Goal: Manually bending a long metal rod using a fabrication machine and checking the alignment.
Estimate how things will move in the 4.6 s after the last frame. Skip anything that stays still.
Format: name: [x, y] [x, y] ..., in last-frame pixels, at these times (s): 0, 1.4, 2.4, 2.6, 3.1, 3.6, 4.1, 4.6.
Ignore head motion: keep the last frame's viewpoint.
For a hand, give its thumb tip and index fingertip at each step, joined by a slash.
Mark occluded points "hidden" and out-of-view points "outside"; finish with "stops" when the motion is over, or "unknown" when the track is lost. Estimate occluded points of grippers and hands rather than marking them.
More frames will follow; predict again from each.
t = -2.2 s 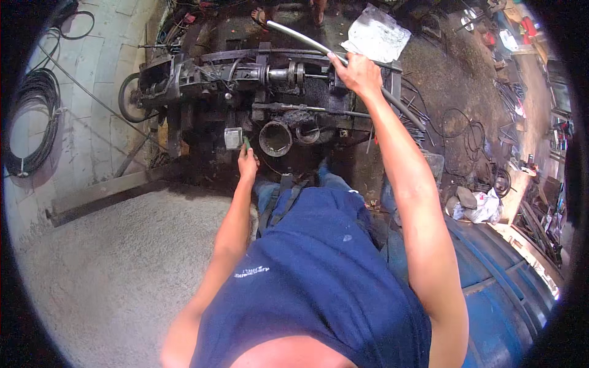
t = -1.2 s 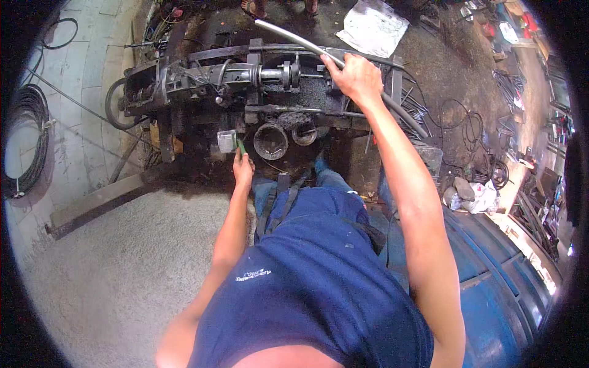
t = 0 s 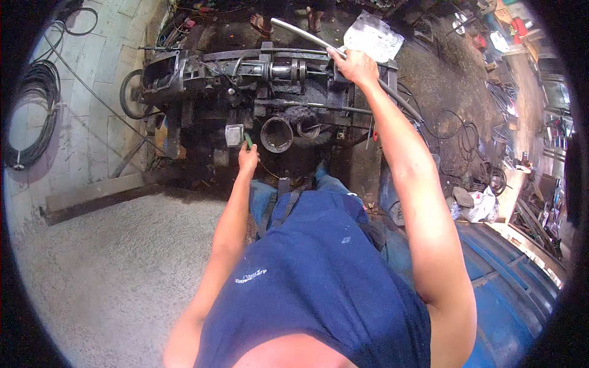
thin metal rod tool: [369, 138] [369, 138] [369, 138] [369, 138] [369, 138] [369, 138] [367, 131] [355, 129]
left hand: [255, 145]/[247, 141] [255, 146]/[246, 141] [258, 157]/[258, 158] [259, 157]/[257, 161] [256, 128]/[247, 130] [270, 93]/[261, 86] [291, 127]/[283, 117] [287, 134]/[280, 124]
right hand: [329, 51]/[348, 61] [327, 52]/[347, 61] [326, 53]/[347, 61] [324, 53]/[343, 58] [353, 72]/[364, 69] [364, 79]/[378, 76] [362, 137]/[373, 138] [350, 138]/[352, 138]

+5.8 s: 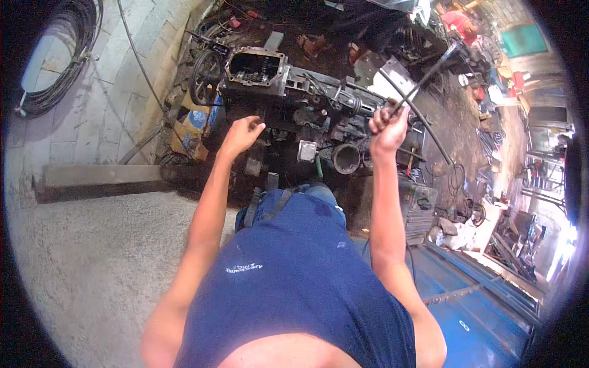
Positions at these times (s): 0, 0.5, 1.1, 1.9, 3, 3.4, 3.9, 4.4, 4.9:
thin metal rod tool: [419, 85] [289, 95] [263, 100] [283, 72] [289, 78] [366, 125] [397, 181] [399, 160] [402, 168]
left hand: [263, 126]/[256, 119] [238, 91]/[228, 83] [210, 63]/[200, 68] [214, 57]/[208, 62] [208, 64]/[197, 65] [295, 97]/[293, 81] [309, 169]/[303, 169] [302, 165]/[302, 166] [303, 157]/[308, 162]
right hand: [406, 107]/[388, 101] [291, 94]/[288, 107] [268, 102]/[263, 108] [305, 77]/[311, 81] [312, 86]/[326, 94] [380, 151]/[381, 162] [393, 198]/[391, 202] [395, 162]/[396, 161] [394, 130]/[394, 129]

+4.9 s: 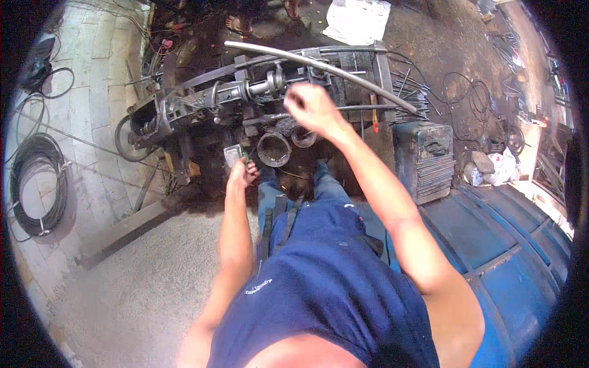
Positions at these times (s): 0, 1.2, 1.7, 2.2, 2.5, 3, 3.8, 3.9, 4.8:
long steel handle bar: [327, 68] [334, 63] [330, 60] [333, 60] [333, 62] [335, 61] stops
left hand: [244, 158]/[250, 161] [261, 157]/[262, 161] [256, 159]/[259, 165] [254, 161]/[248, 159] stops
right hand: [291, 102]/[295, 99] [306, 46]/[324, 49] [299, 43]/[316, 48] [303, 60]/[315, 52] [304, 60]/[317, 54] [304, 59]/[319, 52] [306, 60]/[324, 52] stops

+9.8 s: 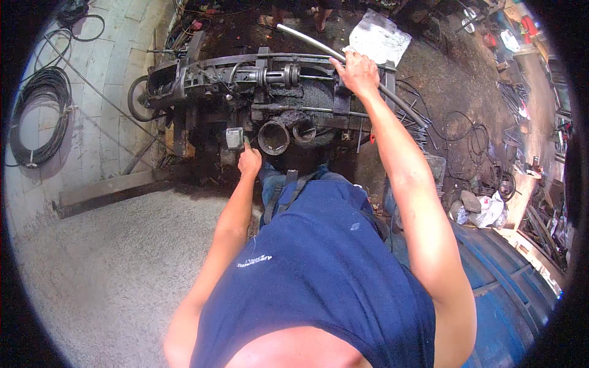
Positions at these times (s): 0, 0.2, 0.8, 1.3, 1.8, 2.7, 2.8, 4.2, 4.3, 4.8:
long steel handle bar: [358, 70] [360, 70] [367, 69] [368, 66] [374, 67] [367, 72] [360, 73] [371, 74] [371, 79] [365, 75]
left hand: [254, 149]/[245, 143] [254, 149]/[245, 143] [254, 149]/[245, 143] [263, 158]/[260, 160] [252, 169]/[248, 166] [323, 44]/[318, 39] [315, 60]/[308, 59] [233, 156]/[237, 162] [235, 160]/[238, 165] [240, 181]/[240, 185]
right hand: [332, 61]/[349, 60] [334, 61]/[351, 60] [344, 62]/[362, 61] [351, 63]/[369, 62] [368, 71]/[375, 61] [412, 110]/[417, 109] [416, 98]/[418, 95] [390, 80]/[396, 66] [385, 80]/[392, 59] [387, 97]/[387, 88]

